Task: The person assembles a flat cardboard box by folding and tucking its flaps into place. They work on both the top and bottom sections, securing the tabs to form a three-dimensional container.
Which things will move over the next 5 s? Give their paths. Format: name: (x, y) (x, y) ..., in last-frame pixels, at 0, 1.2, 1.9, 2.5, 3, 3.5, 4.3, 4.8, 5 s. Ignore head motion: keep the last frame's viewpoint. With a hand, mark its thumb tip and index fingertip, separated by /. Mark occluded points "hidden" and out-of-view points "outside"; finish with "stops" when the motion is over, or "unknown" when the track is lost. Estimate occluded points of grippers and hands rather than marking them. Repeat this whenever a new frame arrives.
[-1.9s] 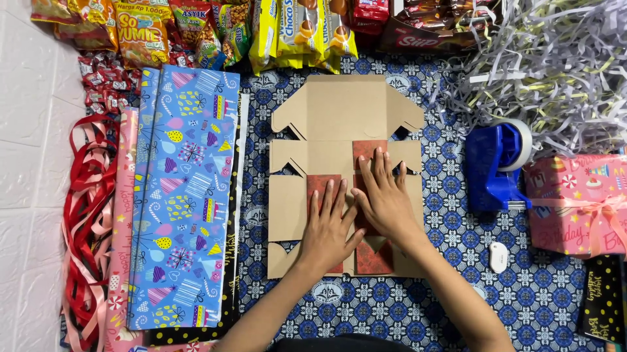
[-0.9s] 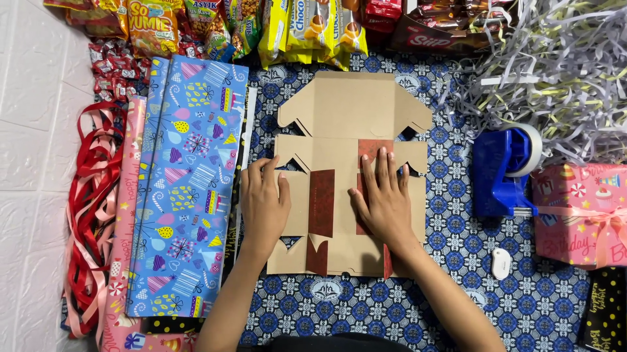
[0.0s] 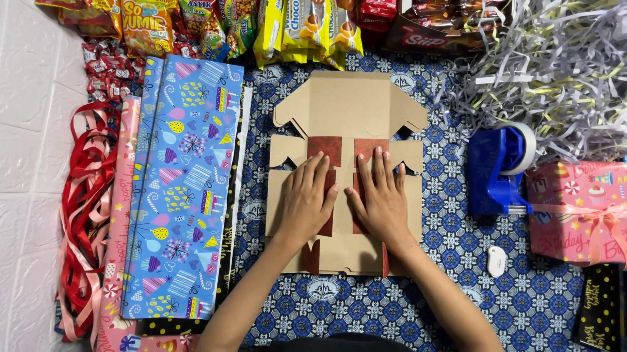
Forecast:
left hand: (337, 186)/(329, 161) (318, 169)/(321, 147) (319, 171)/(323, 148) (318, 172)/(319, 154) (321, 174)/(320, 154) (320, 175)/(319, 153) (320, 176)/(320, 154) (312, 171)/(307, 152) (312, 174)/(310, 155)
right hand: (346, 189)/(358, 156) (378, 164)/(381, 144) (375, 166)/(378, 146) (377, 169)/(374, 153) (380, 170)/(374, 152) (382, 172)/(375, 150) (379, 172)/(374, 147) (386, 167)/(398, 145) (381, 170)/(389, 147)

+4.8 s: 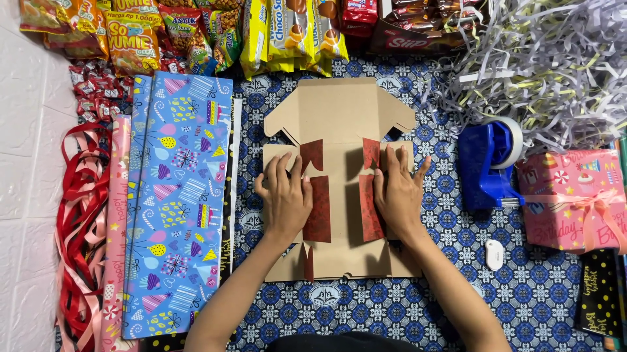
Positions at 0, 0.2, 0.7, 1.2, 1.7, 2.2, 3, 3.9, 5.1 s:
brown cardboard box blank with red printed flaps: (340, 175) (341, 178) (337, 198) stops
left hand: (305, 177)/(300, 159) (306, 181)/(302, 162) (295, 181)/(294, 181) (271, 165)/(263, 148) (299, 174)/(296, 153) (322, 172)/(317, 146) (350, 177)/(353, 147) stops
right hand: (379, 169)/(389, 146) (373, 172)/(380, 149) (389, 176)/(387, 153) (412, 160)/(415, 142) (377, 170)/(375, 147) (357, 171)/(363, 144) (355, 170)/(362, 144) (370, 141)/(376, 121) (371, 136)/(375, 112)

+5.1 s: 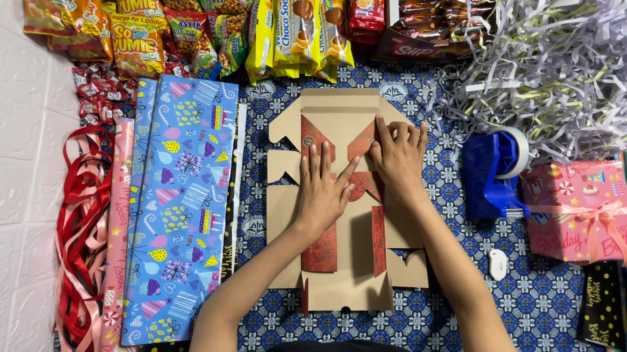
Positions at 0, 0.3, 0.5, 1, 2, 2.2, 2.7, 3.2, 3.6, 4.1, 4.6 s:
left hand: (354, 184)/(359, 155) (353, 183)/(358, 155) (353, 184)/(358, 155) (353, 183)/(357, 155) (352, 183)/(356, 156) (352, 183)/(356, 156) (353, 184)/(354, 158) (349, 185)/(346, 170) (349, 185)/(342, 166) (349, 182)/(340, 171) (341, 176)/(330, 163)
right hand: (376, 143)/(381, 119) (379, 155)/(378, 132) (380, 156)/(379, 134) (384, 169)/(379, 146) (382, 187)/(378, 166) (381, 190)/(380, 168) (368, 166)/(359, 150) (307, 134)/(304, 121) (303, 135)/(303, 120) (301, 142)/(303, 123) (317, 159)/(326, 119)

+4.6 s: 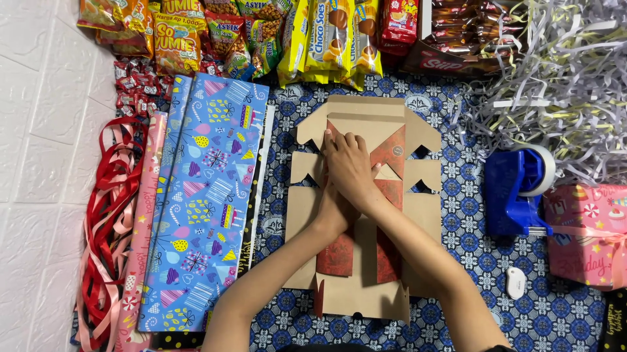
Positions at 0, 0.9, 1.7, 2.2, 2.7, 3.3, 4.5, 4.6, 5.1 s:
left hand: (364, 184)/(354, 170) (310, 198)/(300, 183) (364, 186)/(350, 167) (366, 185)/(353, 162) (366, 191)/(356, 173) (336, 131)/(350, 116) (343, 133)/(350, 130) (346, 136)/(358, 129) (352, 137)/(361, 129)
right hand: (339, 166)/(353, 128) (383, 161)/(362, 143) (376, 190)/(379, 165) (375, 192)/(381, 166) (331, 182)/(329, 180) (401, 128)/(390, 113) (389, 133)/(387, 132) (388, 133)/(382, 129) (383, 135)/(378, 130)

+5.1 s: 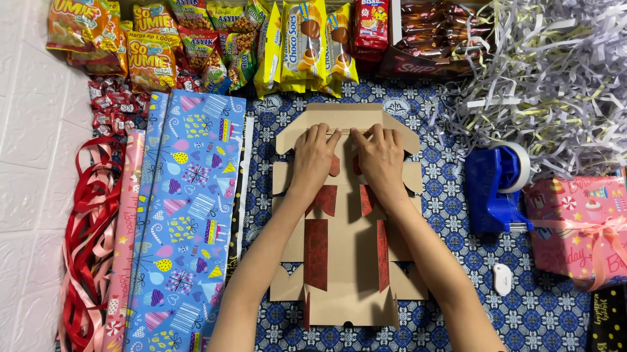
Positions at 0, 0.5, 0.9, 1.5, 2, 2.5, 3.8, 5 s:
left hand: (330, 143)/(338, 134) (328, 150)/(339, 134) (326, 151)/(341, 132) (328, 156)/(332, 128) (328, 154)/(326, 124) (335, 152)/(344, 129) stops
right hand: (360, 138)/(356, 134) (352, 141)/(347, 137) (353, 143)/(345, 133) (355, 146)/(348, 130) (353, 147)/(346, 129) stops

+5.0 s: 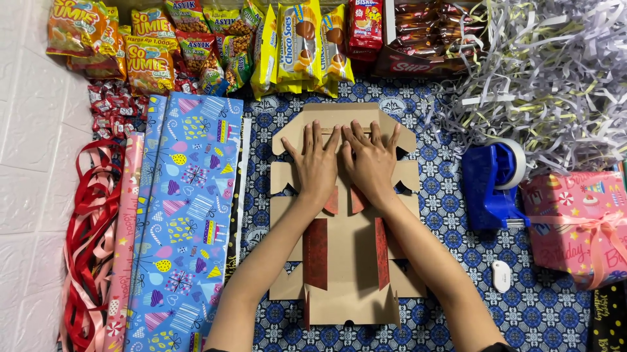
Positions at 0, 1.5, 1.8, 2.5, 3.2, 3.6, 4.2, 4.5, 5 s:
brown cardboard box blank with red printed flaps: (344, 217) (344, 218) (344, 217) (345, 216) (346, 210) (345, 211) (344, 185) stops
left hand: (330, 152)/(338, 128) (330, 151)/(332, 127) (327, 150)/(330, 126) (333, 151)/(338, 129) (323, 135)/(312, 111) (330, 143)/(327, 121) (296, 139)/(302, 126) (353, 182)/(358, 165) (301, 196)/(309, 178)
right hand: (348, 144)/(344, 127) (348, 143)/(348, 124) (351, 142)/(353, 121) (344, 145)/(341, 126) (375, 125)/(367, 110) (361, 138)/(363, 139) (407, 130)/(399, 118) (365, 180)/(358, 169) (409, 187)/(402, 170)

